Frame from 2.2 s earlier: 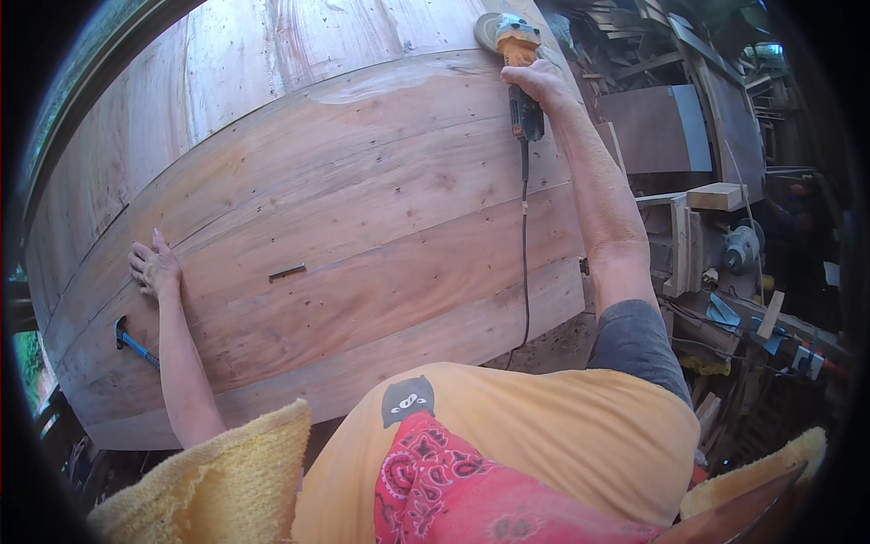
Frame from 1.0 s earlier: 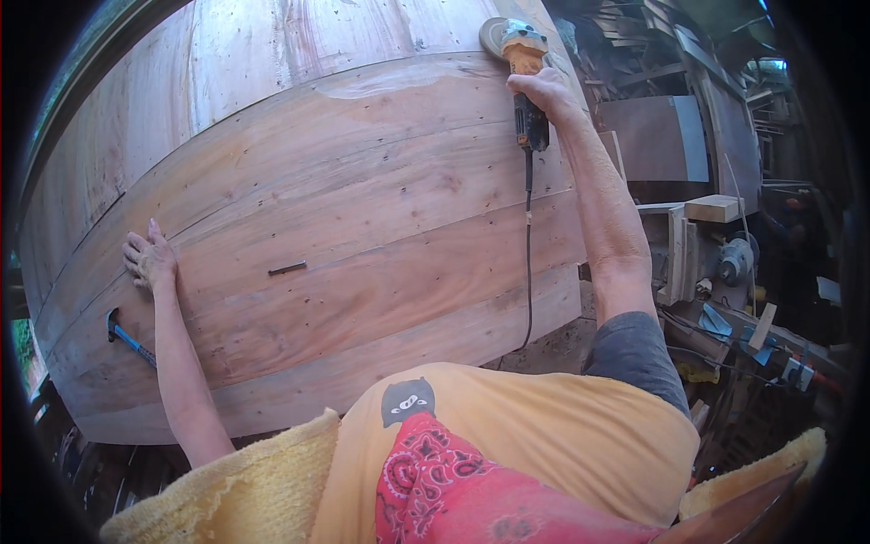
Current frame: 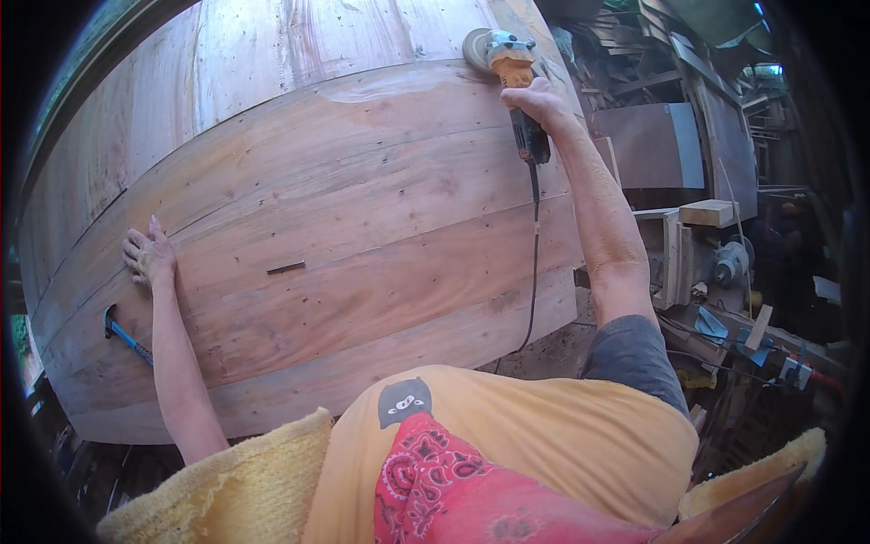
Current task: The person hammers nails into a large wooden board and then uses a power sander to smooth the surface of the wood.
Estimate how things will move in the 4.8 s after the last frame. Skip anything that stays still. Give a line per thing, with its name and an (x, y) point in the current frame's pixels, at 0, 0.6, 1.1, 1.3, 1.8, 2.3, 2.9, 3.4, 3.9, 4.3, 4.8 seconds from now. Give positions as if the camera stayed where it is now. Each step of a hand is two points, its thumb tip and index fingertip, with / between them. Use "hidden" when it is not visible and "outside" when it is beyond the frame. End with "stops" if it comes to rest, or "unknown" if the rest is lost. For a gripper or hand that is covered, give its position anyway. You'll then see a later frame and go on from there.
orange and black corded disc sander: (517, 82) (463, 74) (471, 72) (522, 83) (518, 88) (510, 92) (503, 87) (491, 80) (473, 75) (468, 79) (472, 68)
left hand: (153, 218)/(127, 230) (153, 218)/(128, 230) (153, 218)/(126, 230) (152, 221)/(126, 233) (171, 177)/(151, 180) (509, 108)/(520, 117) (516, 114)/(509, 100) (488, 94)/(493, 100) (483, 91)/(479, 94) (488, 105)/(477, 98) (491, 93)/(474, 91)
right hand: (501, 93)/(512, 100) (449, 89)/(465, 95) (461, 91)/(476, 95) (504, 94)/(516, 105) (502, 98)/(512, 108) (496, 99)/(505, 107) (498, 87)/(492, 88) (489, 79)/(475, 88) (476, 74)/(460, 83) (467, 77)/(454, 92) (476, 70)/(459, 83)

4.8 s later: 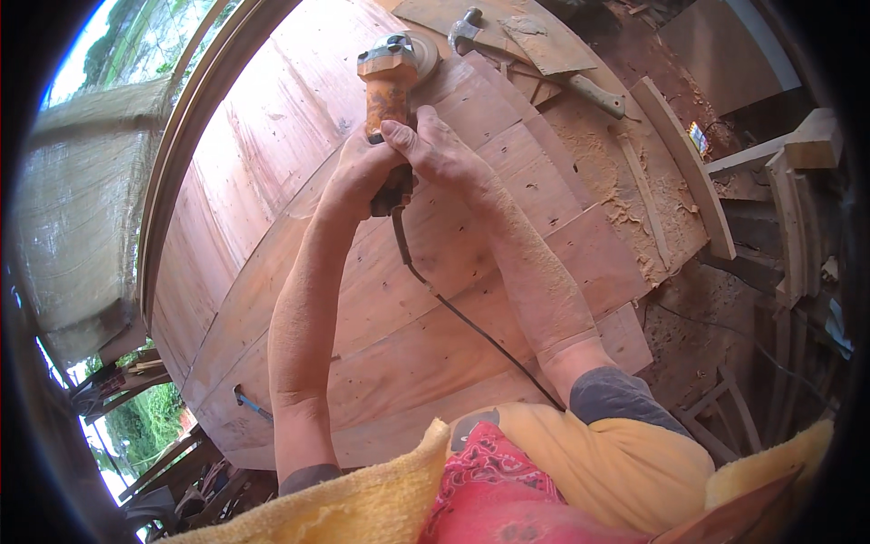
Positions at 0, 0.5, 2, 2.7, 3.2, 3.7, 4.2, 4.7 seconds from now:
orange and black corded disc sander: (389, 114) (400, 109) (369, 144) (399, 130) (385, 128) (369, 143) (377, 142) (382, 130)
left hand: (416, 135)/(409, 137) (424, 137)/(418, 136) (395, 169)/(393, 173) (418, 157)/(416, 162) (412, 155)/(407, 163) (391, 164)/(390, 171) (402, 164)/(397, 177) (409, 152)/(404, 160)
right hand: (384, 122)/(409, 124) (394, 124)/(400, 121) (367, 155)/(375, 143) (394, 137)/(400, 138) (376, 136)/(384, 132) (359, 147)/(370, 147) (369, 150)/(387, 151) (381, 135)/(390, 142)

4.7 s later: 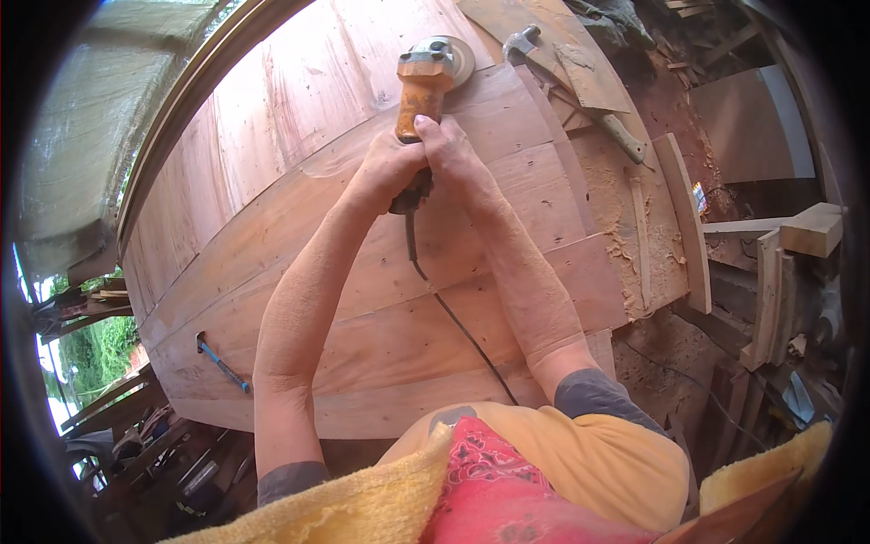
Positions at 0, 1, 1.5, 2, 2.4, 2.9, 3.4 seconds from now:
orange and black corded disc sander: (420, 113) (409, 106) (408, 109) (464, 107) (483, 103) (480, 96) (542, 98)
left hand: (443, 140)/(433, 147) (442, 122)/(431, 135) (438, 132)/(427, 144) (487, 139)/(479, 142) (526, 157)/(502, 124) (542, 161)/(505, 107) (584, 177)/(557, 125)
right hand: (419, 117)/(421, 126) (407, 104)/(403, 113) (407, 109)/(403, 121) (447, 115)/(453, 123) (466, 117)/(490, 117) (469, 117)/(492, 110) (528, 117)/(550, 121)

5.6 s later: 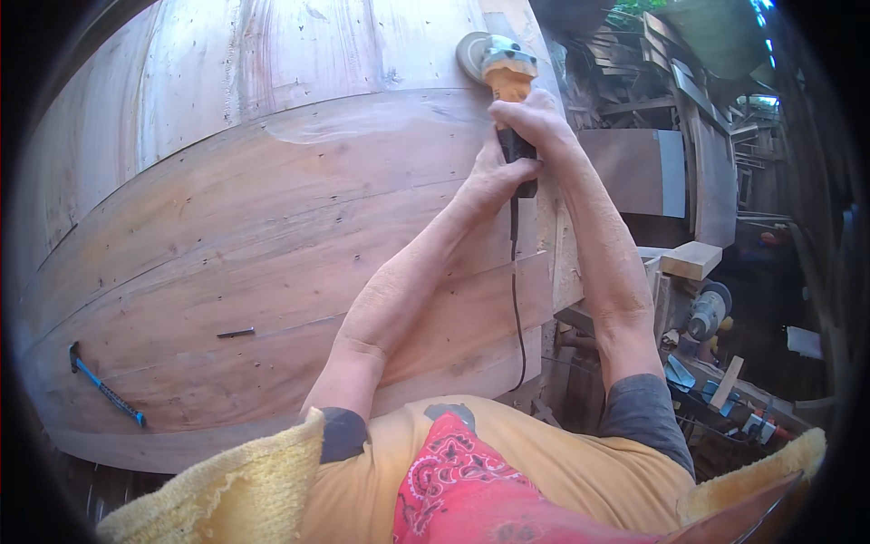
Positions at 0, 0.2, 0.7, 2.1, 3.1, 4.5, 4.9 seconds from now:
orange and black corded disc sander: (511, 103) (517, 114) (520, 105) (495, 141) (454, 113) (467, 107) (507, 110)
left hand: (535, 162)/(515, 129) (542, 174)/(520, 137) (540, 158)/(526, 128) (533, 211)/(508, 168) (499, 184)/(480, 140) (506, 172)/(482, 134) (531, 174)/(506, 139)
right hand: (494, 108)/(505, 117) (502, 119)/(514, 127) (500, 103)/(509, 111) (487, 156)/(499, 153) (444, 130)/(463, 128) (449, 118)/(470, 116) (485, 117)/(500, 119)

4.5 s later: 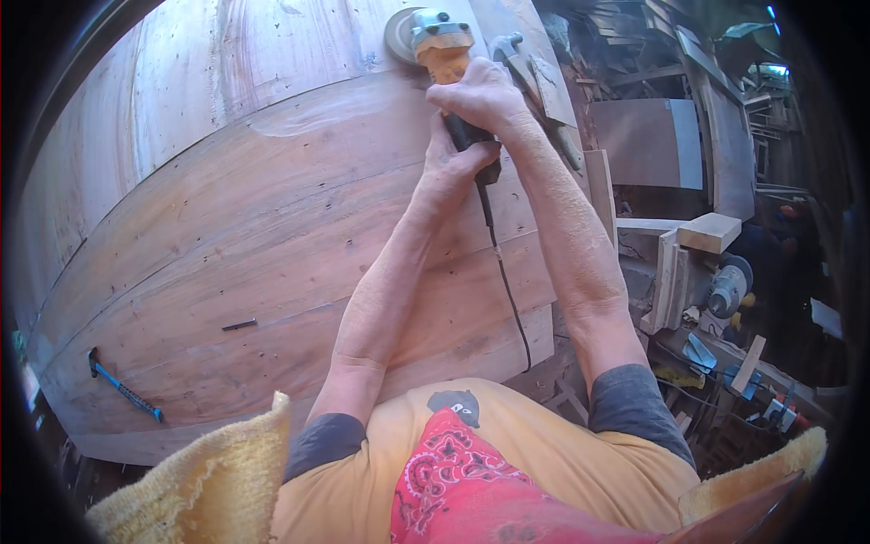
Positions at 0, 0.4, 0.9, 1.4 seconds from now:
orange and black corded disc sander: (453, 82) (497, 81) (510, 80) (504, 80)
left hand: (498, 144)/(472, 108) (526, 144)/(500, 111) (539, 143)/(510, 112) (533, 138)/(505, 109)
right hand: (435, 94)/(459, 91) (474, 90)/(492, 91) (492, 88)/(509, 92) (484, 87)/(501, 88)

